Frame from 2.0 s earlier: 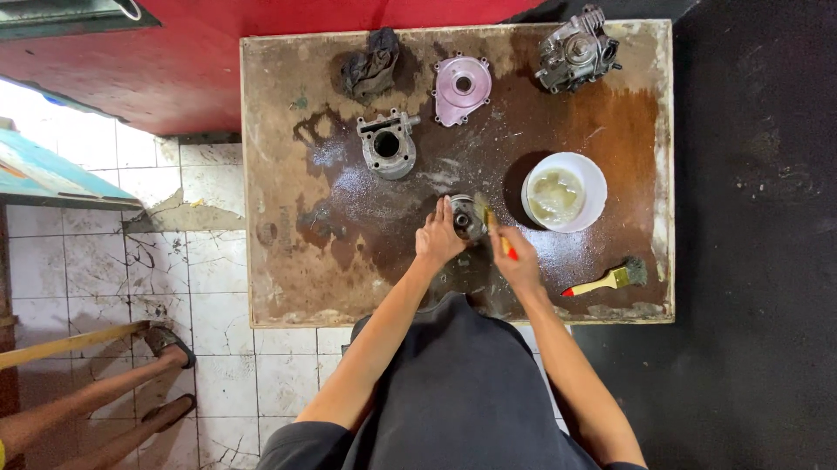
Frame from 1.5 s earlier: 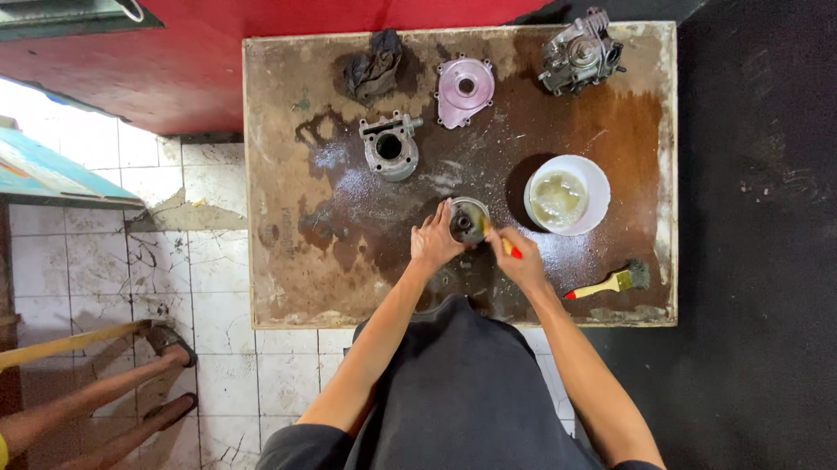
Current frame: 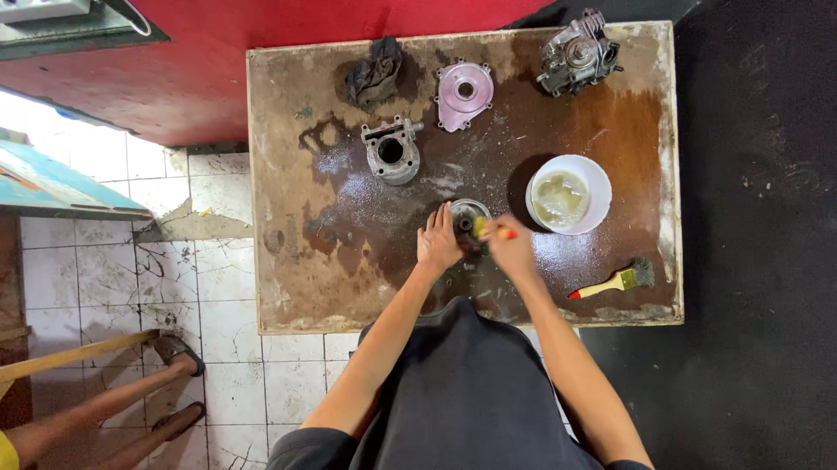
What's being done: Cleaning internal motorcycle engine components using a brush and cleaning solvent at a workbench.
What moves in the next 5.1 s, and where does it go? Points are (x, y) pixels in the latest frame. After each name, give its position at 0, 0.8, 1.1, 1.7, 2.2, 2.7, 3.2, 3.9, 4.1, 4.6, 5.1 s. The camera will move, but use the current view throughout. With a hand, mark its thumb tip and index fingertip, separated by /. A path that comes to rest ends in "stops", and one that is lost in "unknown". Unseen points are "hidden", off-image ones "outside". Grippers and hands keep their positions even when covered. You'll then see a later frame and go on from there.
round metal flywheel: (468, 223) (472, 227) (472, 225) (395, 216) (380, 235) stops
large paintbrush with red-tipped handle: (487, 228) (538, 244) (534, 250) (529, 248) (537, 249) (548, 263) (554, 273) (595, 226) (574, 233) (586, 255) (565, 274)
silver engine cover with center hole: (464, 95) (464, 95) (464, 95) (464, 95) (464, 95) (451, 80) (458, 85) (466, 165) (456, 193) (451, 234) (440, 247)
left hand: (475, 251)/(444, 200) (490, 246)/(477, 198) (490, 242)/(487, 204) (422, 230)/(405, 195) (459, 196)/(457, 177) (475, 93)/(456, 53) (455, 81)/(454, 43) (446, 143)/(442, 145) (439, 177)/(450, 159) (451, 210)/(475, 193) (418, 210)/(447, 193)
right hand: (482, 230)/(479, 236) (548, 239)/(541, 245) (544, 246)/(539, 254) (540, 242)/(536, 249) (552, 246)/(548, 255) (564, 260)/(559, 269) (571, 273)/(566, 282) (612, 222)/(608, 230) (576, 237)/(580, 239) (596, 246)/(587, 249) (614, 287)/(597, 286)

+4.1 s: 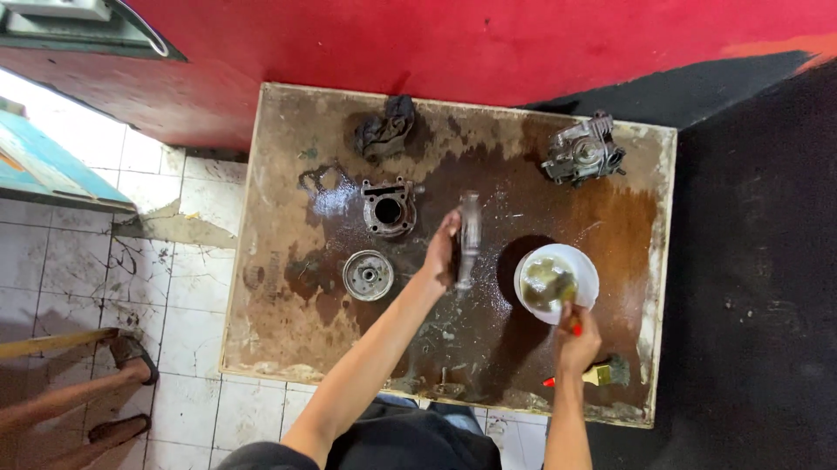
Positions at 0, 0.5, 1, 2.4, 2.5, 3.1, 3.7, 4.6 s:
large paintbrush with red-tipped handle: (569, 300) (577, 323) (556, 340) (518, 360) (520, 374) (530, 358) (513, 347) (495, 382)
silver engine cover with center hole: (467, 240) (455, 285) (443, 300) (444, 326) (450, 324) (455, 306) (468, 316) (472, 345)
left hand: (455, 223)/(468, 209) (461, 258)/(486, 247) (432, 253)/(462, 243) (363, 286)/(462, 252) (368, 284)/(461, 248) (418, 273)/(465, 262) (403, 276)/(483, 267) (407, 295)/(500, 305)
right hand: (570, 304)/(574, 307) (587, 317)/(579, 318) (599, 363)/(584, 358) (525, 371)/(519, 373) (526, 384)/(520, 381) (534, 380)/(530, 379) (516, 368)/(510, 372) (501, 403)/(501, 411)

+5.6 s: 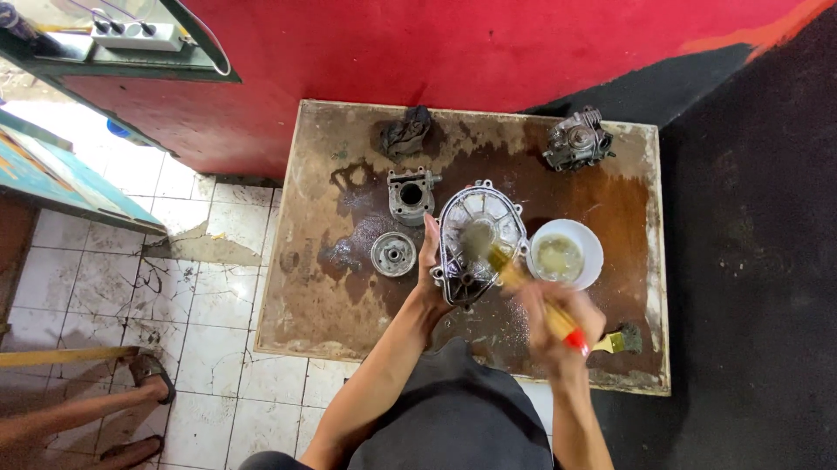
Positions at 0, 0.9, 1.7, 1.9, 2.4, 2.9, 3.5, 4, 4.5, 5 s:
large paintbrush with red-tipped handle: (515, 278) (488, 307) (531, 273) (520, 301) (498, 306) (538, 279) (517, 299) (496, 326) (530, 313) (519, 317)
left hand: (419, 215)/(489, 216) (418, 217)/(478, 217) (413, 209)/(481, 197) (413, 209)/(466, 188) (421, 206)/(475, 188) (435, 214)/(480, 194) (442, 207)/(484, 186) (426, 213)/(479, 185) (434, 214)/(480, 186) (418, 211)/(481, 173)
right hand: (508, 301)/(514, 305) (492, 319)/(498, 320) (534, 293)/(533, 300) (525, 314)/(525, 326) (531, 306)/(526, 319) (545, 305)/(546, 314) (528, 320)/(530, 334) (513, 337)/(522, 346) (554, 305)/(557, 330) (533, 334)/(535, 354)

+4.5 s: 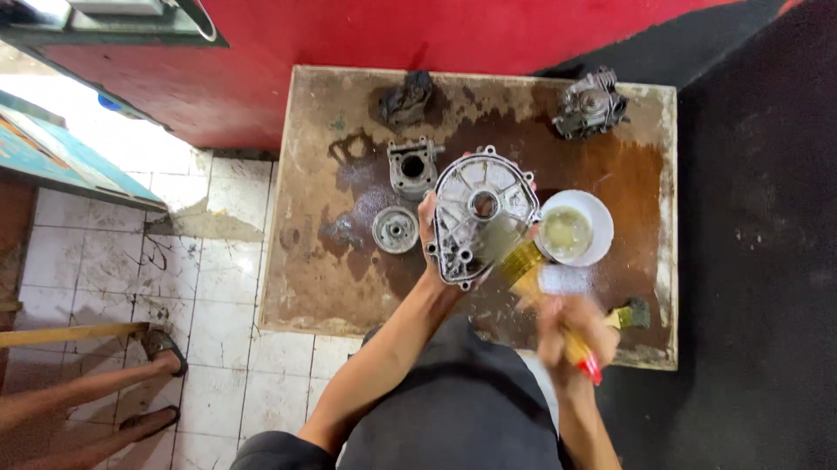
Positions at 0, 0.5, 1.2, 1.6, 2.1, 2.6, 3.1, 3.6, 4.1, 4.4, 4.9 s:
large paintbrush with red-tipped handle: (535, 290) (523, 294) (540, 276) (493, 319) (538, 262) (483, 308) (550, 252) (494, 301) (545, 276) (549, 274) (527, 310)
silver engine cover with center hole: (480, 215) (475, 199) (474, 207) (496, 217) (491, 239) (492, 242) (487, 240) (481, 222) (473, 221) stops
left hand: (432, 187)/(482, 155) (414, 185)/(483, 141) (426, 195)/(484, 150) (440, 190)/(503, 161) (445, 193)/(502, 180) (444, 196)/(507, 178) (438, 192)/(496, 176) (412, 186)/(480, 154) (402, 186)/(467, 155) (399, 189)/(461, 148) (395, 190)/(467, 149)
right hand: (561, 282)/(563, 308) (539, 312)/(540, 333) (573, 284)/(569, 303) (534, 323)/(540, 329) (539, 294)/(543, 303) (513, 311)/(517, 314) (553, 275)/(541, 292) (510, 323)/(515, 323) (571, 285)/(577, 301) (586, 293)/(591, 310) (537, 332)/(544, 343)

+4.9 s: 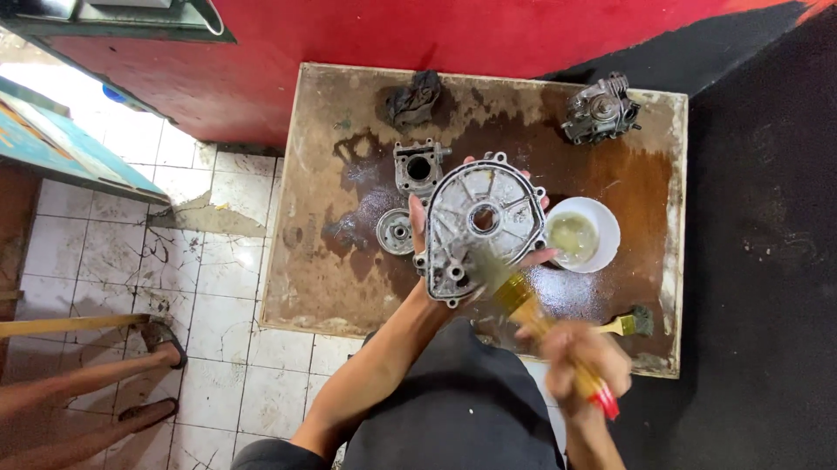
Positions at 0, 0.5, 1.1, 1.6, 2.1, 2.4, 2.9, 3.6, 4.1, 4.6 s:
large paintbrush with red-tipped handle: (532, 317) (520, 326) (543, 302) (542, 303) (505, 317) (520, 303) (557, 257) (563, 256) (498, 304) (569, 262)
silver engine cover with center hole: (480, 227) (490, 220) (490, 216) (488, 218) (497, 234) (501, 237) (498, 245) (496, 251) (501, 243) (493, 247)
left hand: (406, 191)/(480, 152) (409, 185)/(480, 149) (429, 195)/(484, 153) (431, 195)/(484, 154) (436, 198)/(501, 162) (444, 199)/(505, 165) (441, 205)/(516, 179) (435, 203)/(511, 177) (434, 205)/(508, 174) (435, 207)/(502, 180)
right hand: (542, 340)/(549, 351) (577, 331)/(565, 353) (571, 307)/(576, 325) (558, 333)/(557, 345) (551, 326)/(575, 349) (559, 306)/(565, 329) (570, 285)/(572, 305) (578, 278)/(579, 290) (522, 317)/(534, 331) (584, 286)/(591, 297)

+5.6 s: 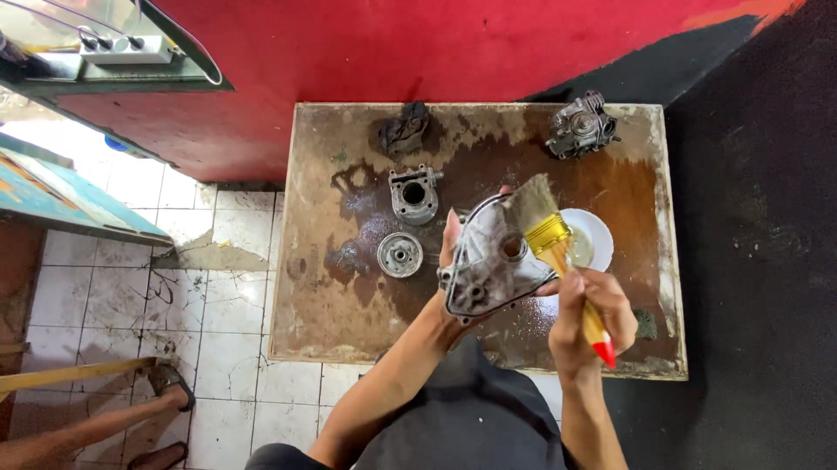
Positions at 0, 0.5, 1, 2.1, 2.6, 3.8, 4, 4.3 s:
large paintbrush with red-tipped handle: (557, 257) (487, 321) (496, 302) (516, 299) (506, 317) (519, 329) (590, 278) (579, 262)
silver engine cover with center hole: (500, 256) (500, 243) (515, 220) (463, 198) (476, 218) (476, 228) (482, 236) (480, 239)
left hand: (444, 207)/(509, 190) (463, 188)/(525, 188) (471, 184)/(529, 188) (415, 201)/(484, 151) (408, 190)/(453, 162) (409, 211)/(486, 185) (418, 217)/(498, 186) (423, 223)/(495, 199)
right hand: (576, 284)/(577, 293) (507, 337)/(520, 342) (527, 315)/(536, 322) (538, 323)/(544, 332) (591, 286)/(592, 299) (571, 336)/(578, 352) (612, 299)/(601, 306) (597, 284)/(594, 294)

